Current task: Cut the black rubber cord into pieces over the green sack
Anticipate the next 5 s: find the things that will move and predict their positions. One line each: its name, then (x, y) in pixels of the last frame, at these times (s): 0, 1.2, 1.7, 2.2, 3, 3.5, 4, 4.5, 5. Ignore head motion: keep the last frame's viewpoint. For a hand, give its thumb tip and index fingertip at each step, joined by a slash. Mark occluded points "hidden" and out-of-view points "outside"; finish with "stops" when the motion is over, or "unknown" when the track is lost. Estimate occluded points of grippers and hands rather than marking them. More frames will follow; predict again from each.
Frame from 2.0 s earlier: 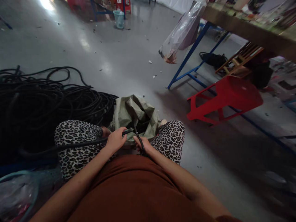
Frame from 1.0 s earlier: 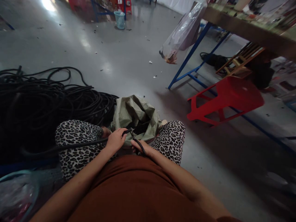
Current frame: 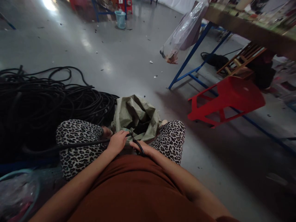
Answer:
left hand: (126, 138)/(130, 134) (126, 135)/(130, 131) (125, 134)/(129, 131) (125, 133)/(126, 128) (125, 136)/(127, 133) (123, 133)/(124, 128) (125, 136)/(127, 132) (126, 138)/(130, 133) (126, 137)/(130, 132)

